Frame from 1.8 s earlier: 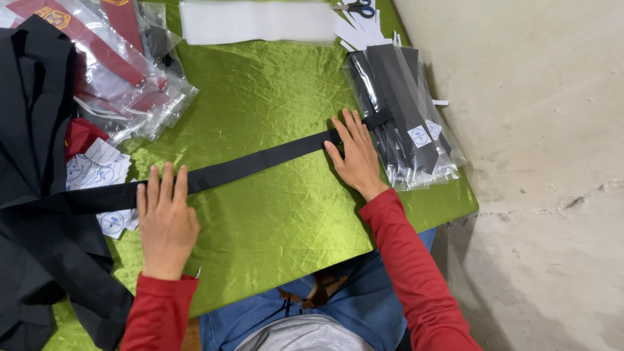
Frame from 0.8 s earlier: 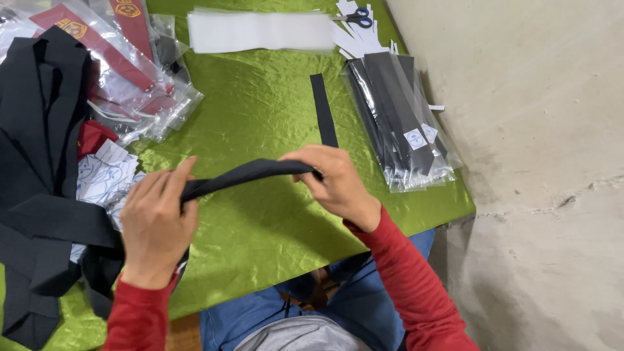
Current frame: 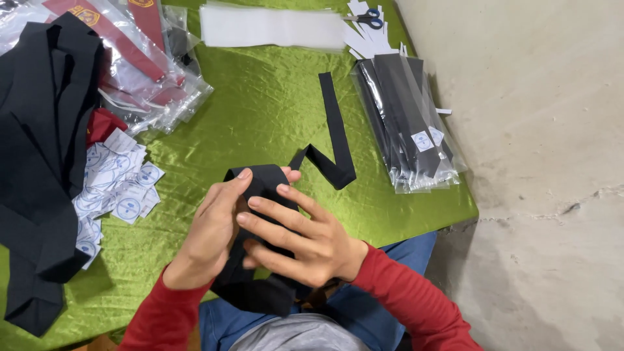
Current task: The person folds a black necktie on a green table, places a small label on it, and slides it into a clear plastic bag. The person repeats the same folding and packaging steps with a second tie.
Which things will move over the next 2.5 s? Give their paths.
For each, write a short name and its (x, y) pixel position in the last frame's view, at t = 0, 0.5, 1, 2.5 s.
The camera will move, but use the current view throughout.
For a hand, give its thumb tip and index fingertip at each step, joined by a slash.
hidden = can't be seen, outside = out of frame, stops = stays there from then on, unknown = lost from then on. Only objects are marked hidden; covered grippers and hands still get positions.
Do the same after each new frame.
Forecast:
black necktie: (255, 190) (343, 201) (279, 189) (222, 228)
left hand: (247, 170)/(291, 177) (302, 251)/(298, 168) (173, 242)/(190, 219) (113, 329)/(56, 335)
right hand: (253, 254)/(246, 245) (311, 154)/(342, 159) (355, 99)/(355, 107) (308, 112)/(293, 100)

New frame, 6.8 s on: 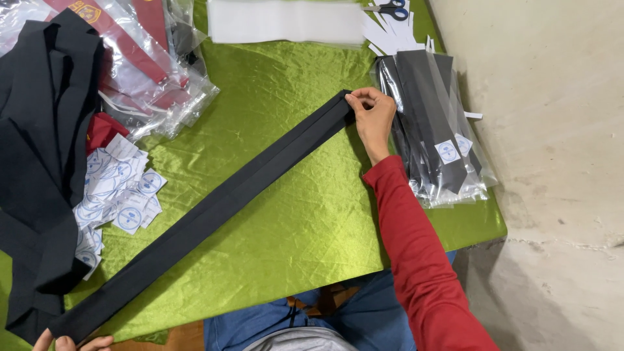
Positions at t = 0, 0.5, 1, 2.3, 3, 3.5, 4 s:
black necktie: (210, 214) (220, 205) (238, 193) (237, 192) (217, 212) (211, 214) (211, 212)
right hand: (346, 94)/(350, 95) (362, 95)/(356, 93) (364, 96)/(359, 95) (348, 106)/(351, 101) (351, 99)/(354, 102) (356, 107)/(351, 104) (346, 99)/(350, 105)

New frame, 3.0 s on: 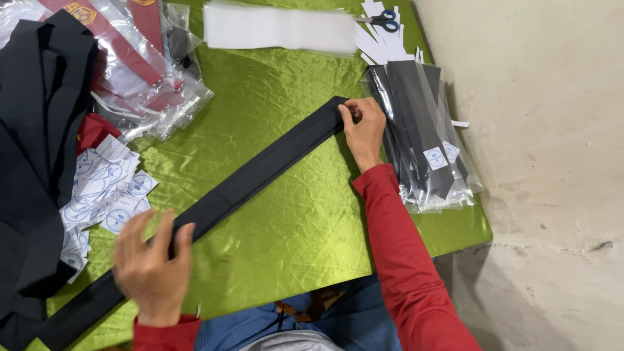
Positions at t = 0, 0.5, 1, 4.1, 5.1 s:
black necktie: (205, 214) (199, 216) (199, 214) (208, 199) (194, 215)
left hand: (189, 223)/(169, 211) (49, 327)/(3, 332) (30, 316)/(19, 309) unknown
right hand: (341, 105)/(344, 108) (346, 113)/(341, 110) (336, 105)/(340, 111) (328, 91)/(340, 80) (326, 90)/(344, 69)

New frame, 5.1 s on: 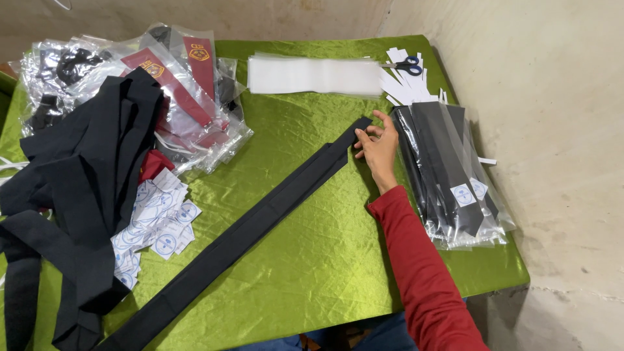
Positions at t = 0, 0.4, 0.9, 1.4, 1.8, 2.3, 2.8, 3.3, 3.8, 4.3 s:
black necktie: (232, 244) (228, 245) (221, 256) (211, 264) (218, 259) (236, 251) (230, 253) (224, 260) (226, 258) (231, 255)
right hand: (358, 131)/(375, 112) (350, 132)/(375, 108) (319, 168)/(314, 164) (328, 164)/(322, 160) (359, 149)/(356, 144) (359, 150)/(356, 147) (343, 172)/(335, 173) (323, 183)/(328, 159) (317, 194)/(317, 168) (348, 165)/(357, 146)

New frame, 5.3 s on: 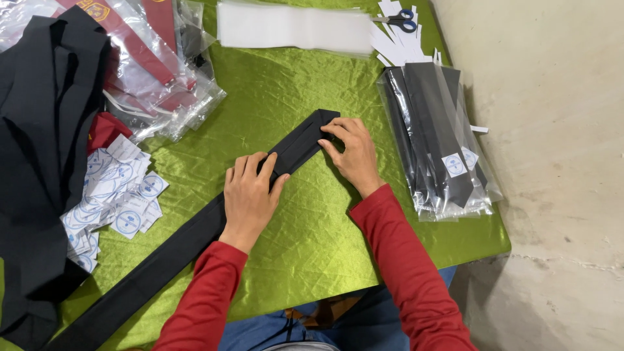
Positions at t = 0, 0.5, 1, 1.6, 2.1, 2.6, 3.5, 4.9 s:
black necktie: (202, 231) (201, 231) (201, 233) (202, 229) (196, 232) (181, 249) (247, 179) (269, 172)
left hand: (285, 175)/(272, 159) (282, 170)/(271, 157) (281, 169)/(276, 156) (143, 257)/(122, 250) (63, 334)/outside (34, 349)/outside (220, 243)/(213, 215) (231, 234)/(233, 217)
right hand: (321, 141)/(322, 130) (321, 141)/(322, 130) (324, 143)/(317, 138) (328, 147)/(313, 141) (348, 131)/(337, 127) (314, 163)/(307, 154) (269, 154)/(268, 145) (313, 150)/(302, 142)

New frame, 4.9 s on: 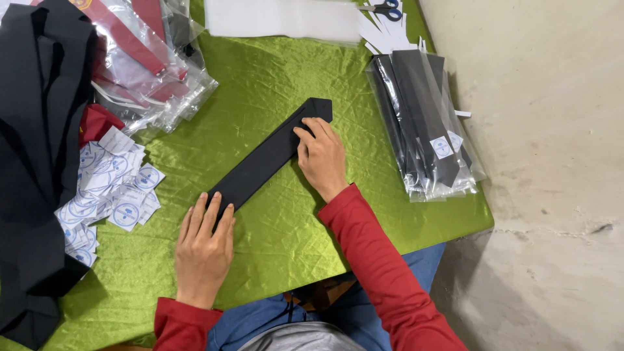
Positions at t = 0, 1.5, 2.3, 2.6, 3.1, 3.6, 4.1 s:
black necktie: (265, 161) (299, 194) (296, 172) (294, 176) (287, 186) (288, 197) (287, 199)
left hand: (230, 222)/(231, 206) (329, 259)/(349, 249) (265, 139)/(244, 118) (272, 133)/(255, 104) (270, 135)/(260, 111) (272, 135)/(275, 135) (272, 139)/(273, 137)
right hand: (307, 138)/(296, 131) (308, 133)/(306, 129) (299, 127)/(308, 96) (295, 134)/(302, 100) (292, 137)/(302, 98) (293, 134)/(301, 105) (290, 135)/(297, 108)

